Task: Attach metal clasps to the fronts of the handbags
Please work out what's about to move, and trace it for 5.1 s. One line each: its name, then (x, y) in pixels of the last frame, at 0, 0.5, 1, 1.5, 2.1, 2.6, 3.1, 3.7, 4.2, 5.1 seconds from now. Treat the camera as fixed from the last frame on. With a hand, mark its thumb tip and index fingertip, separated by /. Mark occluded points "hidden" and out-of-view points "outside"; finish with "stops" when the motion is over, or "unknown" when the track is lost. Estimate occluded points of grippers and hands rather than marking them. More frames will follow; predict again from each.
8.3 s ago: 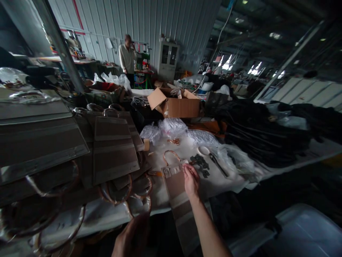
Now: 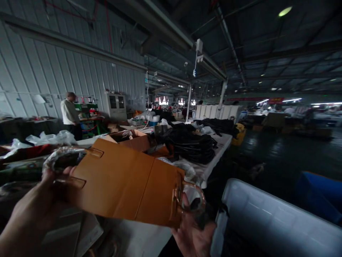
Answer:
tan leather handbag panel with handles: (127, 184) (179, 219) (185, 256) (154, 252) (145, 238) (139, 225) (146, 234) (142, 240) (141, 244) (138, 247)
small gold clasp piece: hidden hidden hidden hidden hidden (138, 184) (143, 183) (126, 213) stops
right hand: (215, 220)/(186, 197) (207, 195)/(205, 184) (178, 203)/(175, 195) (145, 203)/(144, 196) (142, 202)/(144, 198) (137, 186)/(138, 182) (141, 176)/(142, 182) (125, 213)/(126, 213) (124, 214)/(127, 211) (126, 215)/(129, 212)

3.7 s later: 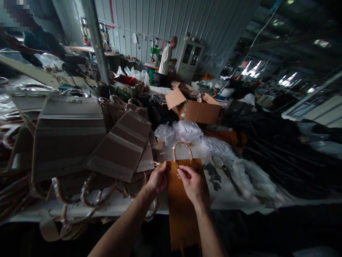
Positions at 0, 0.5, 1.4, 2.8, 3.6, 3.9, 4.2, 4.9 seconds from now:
tan leather handbag panel with handles: (186, 203) (184, 205) (182, 206) (185, 209) (190, 206) (188, 200) (191, 195) (186, 186)
left hand: (168, 162)/(171, 164) (167, 163)/(172, 163) (169, 164)/(172, 166) (170, 167)/(173, 171) (174, 166)/(174, 164) (175, 175)/(178, 166) (176, 179)/(182, 173) (174, 179)/(180, 175)
right hand: (178, 170)/(177, 168) (178, 169)/(178, 167) (180, 172)/(180, 170) (176, 172)/(176, 170) (176, 173)/(175, 168) (194, 169)/(190, 164) (199, 151)/(196, 150) (185, 145)/(185, 146)

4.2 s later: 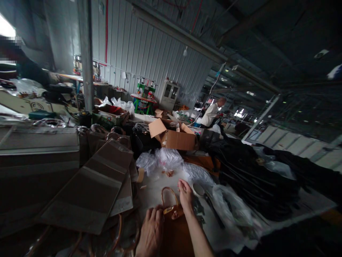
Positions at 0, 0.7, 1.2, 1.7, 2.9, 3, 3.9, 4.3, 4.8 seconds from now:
tan leather handbag panel with handles: (175, 239) (170, 227) (176, 230) outside outside outside outside outside outside
small gold clasp fitting: hidden (167, 173) (177, 176) (171, 204) (166, 212) (166, 212) (167, 214) (167, 214) hidden
left hand: (158, 220)/(165, 209) (157, 219)/(163, 213) (157, 218)/(163, 207) (152, 214)/(155, 199) (164, 216)/(166, 218) (164, 217)/(168, 220) (164, 217)/(168, 219) (164, 217)/(168, 221) (160, 212)/(161, 209)
right hand: (180, 181)/(178, 180) (168, 175)/(168, 175) (176, 177)/(176, 175) (172, 207)/(172, 203) (171, 211)/(166, 208) (170, 211)/(165, 208) (172, 215)/(170, 213) (172, 214)/(171, 215) (186, 214)/(185, 213)

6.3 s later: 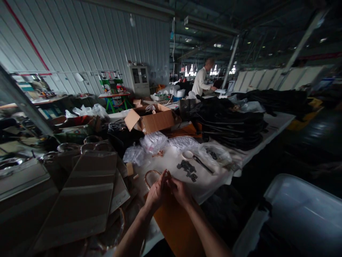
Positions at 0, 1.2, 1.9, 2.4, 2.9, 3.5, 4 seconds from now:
left hand: (165, 184)/(166, 170) (167, 179)/(166, 181) (162, 182)/(162, 181) (162, 183)/(163, 181) (163, 186)/(161, 185) stops
right hand: (168, 182)/(165, 181) (172, 180)/(171, 178) (173, 182)/(172, 180) (174, 182)/(173, 180) (171, 184)/(170, 182) (169, 183)/(168, 182) (167, 182)/(167, 183)

